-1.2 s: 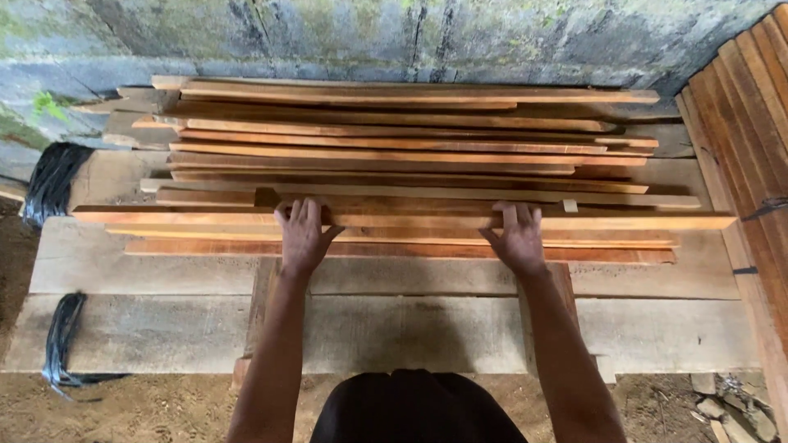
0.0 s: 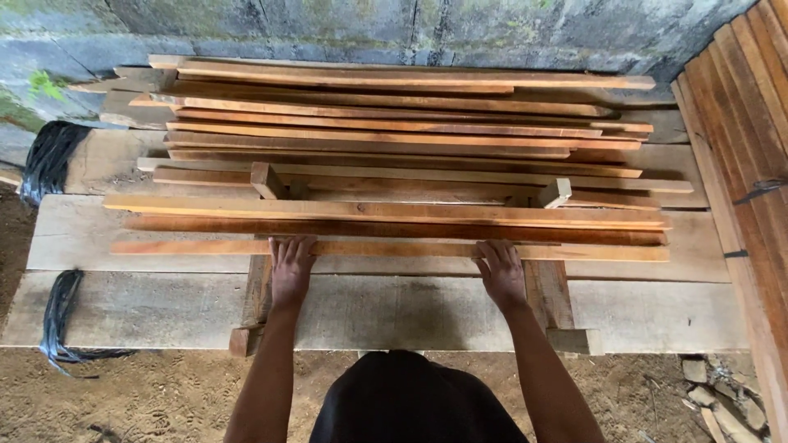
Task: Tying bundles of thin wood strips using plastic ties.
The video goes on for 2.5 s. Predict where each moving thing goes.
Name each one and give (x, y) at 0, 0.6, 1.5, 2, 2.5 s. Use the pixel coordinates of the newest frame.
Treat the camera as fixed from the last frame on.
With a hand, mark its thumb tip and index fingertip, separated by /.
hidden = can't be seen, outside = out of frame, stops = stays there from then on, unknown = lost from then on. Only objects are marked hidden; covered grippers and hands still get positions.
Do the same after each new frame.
long thin orange wood strip: (392, 249) (394, 229) (397, 230) stops
left hand: (316, 261)/(314, 239) (313, 240)/(314, 226) (331, 236)/(330, 227) (355, 226)/(336, 198) (355, 220)/(336, 193)
right hand: (474, 259)/(477, 244) (475, 241)/(479, 232) (477, 240)/(481, 226) (463, 229)/(482, 204) (451, 219)/(475, 215)

